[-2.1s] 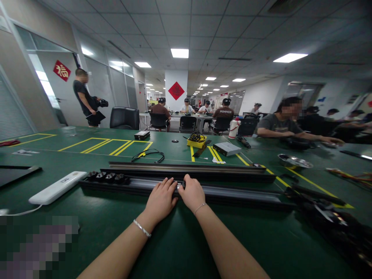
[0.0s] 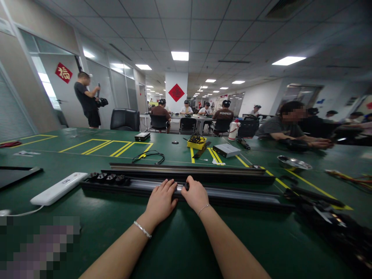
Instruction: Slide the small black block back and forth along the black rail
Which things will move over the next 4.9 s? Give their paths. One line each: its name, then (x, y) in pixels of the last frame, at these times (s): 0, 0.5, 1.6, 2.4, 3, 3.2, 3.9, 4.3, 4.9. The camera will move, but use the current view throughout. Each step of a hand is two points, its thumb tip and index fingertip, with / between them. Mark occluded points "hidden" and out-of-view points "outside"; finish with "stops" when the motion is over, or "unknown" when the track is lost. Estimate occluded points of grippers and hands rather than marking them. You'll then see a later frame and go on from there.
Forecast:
small black block: (187, 186) (188, 186) (188, 186) (190, 186) (192, 186) stops
right hand: (186, 188)/(186, 185) (186, 188)/(187, 184) (188, 188)/(188, 184) (189, 188)/(190, 185) (191, 188)/(191, 185) (191, 188)/(191, 185) (191, 188)/(191, 185) stops

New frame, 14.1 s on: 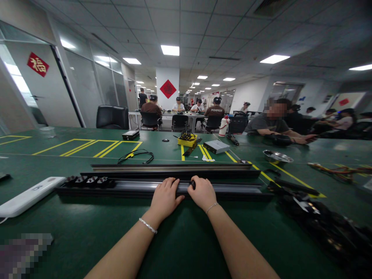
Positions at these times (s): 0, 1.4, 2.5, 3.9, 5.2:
left hand: (182, 196)/(180, 180) (182, 196)/(180, 181) (182, 196)/(180, 181) (182, 196)/(179, 181) (190, 197)/(186, 180)

